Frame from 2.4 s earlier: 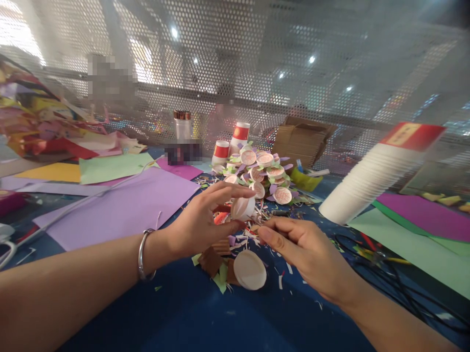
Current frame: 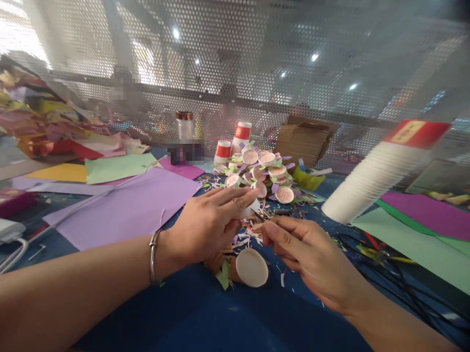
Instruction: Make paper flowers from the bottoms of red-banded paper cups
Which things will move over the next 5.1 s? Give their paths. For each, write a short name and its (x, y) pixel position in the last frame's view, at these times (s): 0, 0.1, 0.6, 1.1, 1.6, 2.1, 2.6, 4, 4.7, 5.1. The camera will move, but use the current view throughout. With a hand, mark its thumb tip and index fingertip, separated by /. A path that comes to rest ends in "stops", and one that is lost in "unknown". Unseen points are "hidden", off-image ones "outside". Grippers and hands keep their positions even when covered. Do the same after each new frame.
small white paper cup bottom: (250, 208) (249, 208) (251, 209) (246, 206) (246, 206) (248, 207) (245, 209) (247, 232) (245, 237) (250, 244)
small dark-handled snips: (263, 219) (263, 219) (267, 214) (264, 219) (263, 222) (263, 223) (271, 223) (276, 235) (275, 241) (279, 248)
left hand: (233, 215)/(261, 193) (233, 217)/(260, 192) (252, 220)/(263, 196) (255, 223)/(249, 193) (254, 224)/(250, 195) (254, 227)/(251, 196) (255, 225)/(245, 200) (260, 244)/(252, 239) (261, 248)/(255, 248) (268, 261)/(262, 253)
right hand: (261, 221)/(267, 248) (260, 219)/(269, 248) (267, 216)/(275, 244) (264, 222)/(270, 247) (259, 226)/(272, 251) (260, 227)/(278, 252) (260, 226)/(277, 247) (262, 241)/(265, 241) (258, 247)/(260, 250) (271, 251)/(265, 253)

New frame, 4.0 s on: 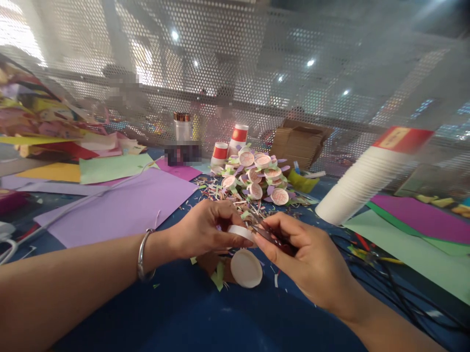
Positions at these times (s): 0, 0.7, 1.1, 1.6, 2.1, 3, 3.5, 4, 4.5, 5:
small white paper cup bottom: (242, 233) (240, 239) (244, 245) (242, 217) (242, 214) (242, 217) (240, 218) stops
small dark-handled snips: (270, 236) (268, 242) (272, 249) (273, 222) (271, 229) (272, 232) stops
left hand: (254, 245)/(247, 240) (255, 249)/(249, 249) (262, 261)/(256, 254) (249, 227)/(242, 223) (248, 221)/(242, 218) (251, 226)/(244, 222) (252, 229)/(242, 225) (250, 233)/(244, 226) stops
right hand: (256, 242)/(259, 242) (252, 248)/(254, 251) (265, 252)/(259, 254) (262, 229)/(262, 219) (255, 233)/(259, 222) (255, 237)/(262, 237) (256, 236)/(261, 237) (256, 239)/(261, 240) (257, 239)/(263, 244) (256, 240)/(262, 239)

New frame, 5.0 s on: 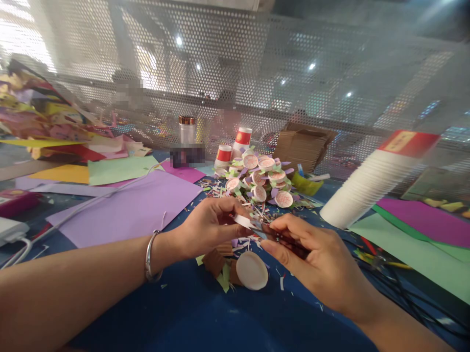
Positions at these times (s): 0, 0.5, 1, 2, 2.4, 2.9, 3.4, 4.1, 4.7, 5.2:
small white paper cup bottom: (245, 222) (244, 225) (245, 227) (257, 230) (261, 233) (262, 235) (255, 246) (246, 215) (245, 210) (243, 212)
small dark-handled snips: (278, 237) (279, 240) (279, 240) (283, 213) (291, 223) (289, 229) (285, 233) (276, 222) (277, 223) (278, 226)
left hand: (256, 234)/(250, 227) (254, 238)/(251, 232) (257, 241)/(251, 234) (254, 236)/(258, 239) (248, 249)/(270, 221) (262, 229)/(255, 234) (260, 267)/(267, 228) (255, 241)/(253, 202) (253, 237)/(252, 198) (254, 233)/(251, 201)
right hand: (263, 242)/(268, 242) (263, 245)/(266, 242) (264, 245)/(269, 247) (277, 216)/(277, 226) (269, 228)/(281, 226) (269, 229)/(279, 227) (266, 233)/(273, 231) (267, 221)/(268, 223) (267, 225)/(268, 227) (265, 228)/(268, 231)

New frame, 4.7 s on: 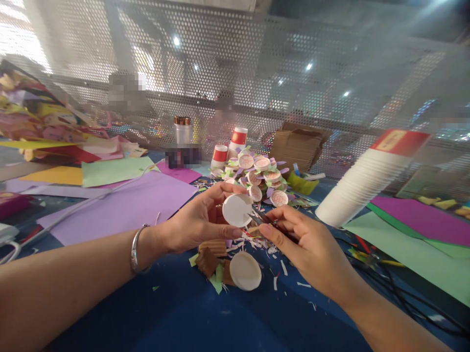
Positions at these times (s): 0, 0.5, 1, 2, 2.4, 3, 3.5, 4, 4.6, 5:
small white paper cup bottom: (237, 210) (235, 212) (234, 217) (234, 215) (235, 216) (238, 227) (236, 228) (236, 230) (236, 233) (220, 208)
small dark-handled snips: (270, 223) (271, 226) (269, 227) (270, 226) (273, 226) (275, 229) (272, 230) (272, 231) (271, 232) (265, 235)
left hand: (245, 237)/(245, 198) (247, 233)/(243, 201) (244, 233)/(244, 206) (257, 238)/(233, 203) (257, 241)/(233, 207) (250, 224)/(230, 210) (249, 223)/(231, 205) (249, 224)/(233, 206) (252, 227)/(236, 207) (225, 201)/(217, 193)
right hand: (260, 225)/(262, 226) (258, 228)/(261, 231) (258, 227)/(259, 234) (262, 226)/(262, 231) (264, 227)/(264, 231) (263, 229)/(264, 233) (262, 231)/(262, 232) (261, 232)/(261, 234) (258, 232)/(259, 234) (248, 237)/(259, 240)

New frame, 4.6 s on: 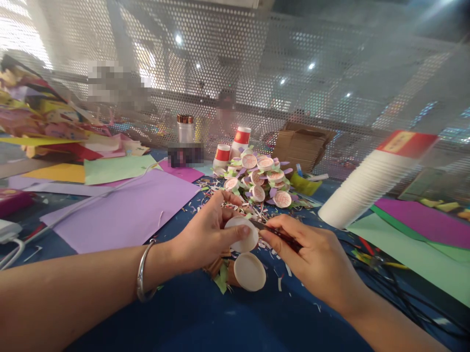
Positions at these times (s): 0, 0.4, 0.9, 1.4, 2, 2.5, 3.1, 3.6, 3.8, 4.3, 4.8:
small white paper cup bottom: (241, 234) (224, 207) (227, 205) (245, 234) (248, 245) (251, 244) (251, 236) (248, 235) hidden hidden hidden
wider white paper cup bottom: (250, 272) (250, 272) (258, 275) (265, 245) (260, 247) (264, 246) (256, 236) (260, 237) (257, 226) (255, 232) (252, 237)
small dark-handled snips: (276, 233) (270, 236) (269, 250) (284, 228) (277, 232) (277, 231) (276, 239) (289, 228) (292, 216) (284, 231) (282, 230)
left hand: (257, 228)/(241, 208) (230, 201)/(221, 193) (233, 204)/(232, 194) (262, 267)/(260, 226) (270, 276)/(264, 244) (273, 275)/(259, 237) (267, 264)/(254, 226) (270, 266)/(260, 225) (262, 254)/(257, 215) (261, 254)/(261, 214) (256, 218)/(246, 226)
right hand: (263, 233)/(264, 235) (253, 237)/(263, 240) (260, 257)/(257, 259) (271, 229)/(270, 228) (265, 235)/(263, 231) (265, 234)/(264, 232) (260, 242)/(262, 252) (273, 226)/(273, 238) (277, 217)/(275, 223) (263, 235)/(266, 234) (262, 236)/(262, 232)

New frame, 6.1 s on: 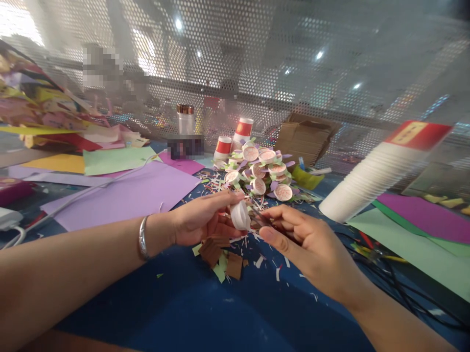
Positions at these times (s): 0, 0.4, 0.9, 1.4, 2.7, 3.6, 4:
small white paper cup bottom: (239, 215) (234, 213) (235, 218) (235, 219) (235, 226) (237, 228) (238, 231)
wider white paper cup bottom: (243, 215) (237, 213) (238, 218) (238, 219) (238, 226) (240, 228) (240, 231)
small dark-handled snips: (270, 224) (268, 234) (268, 238) stops
left hand: (245, 195)/(247, 207) (243, 192)/(240, 206) (246, 197)/(242, 212) (246, 199)/(240, 213) (252, 207)/(241, 215) (256, 208)/(240, 213) (257, 213)/(241, 217)
right hand: (258, 229)/(255, 225) (250, 240)/(253, 240) (251, 241)/(255, 247) (253, 242)/(257, 250) (254, 242)/(260, 251) (254, 240)/(261, 251) (256, 243)/(261, 255)

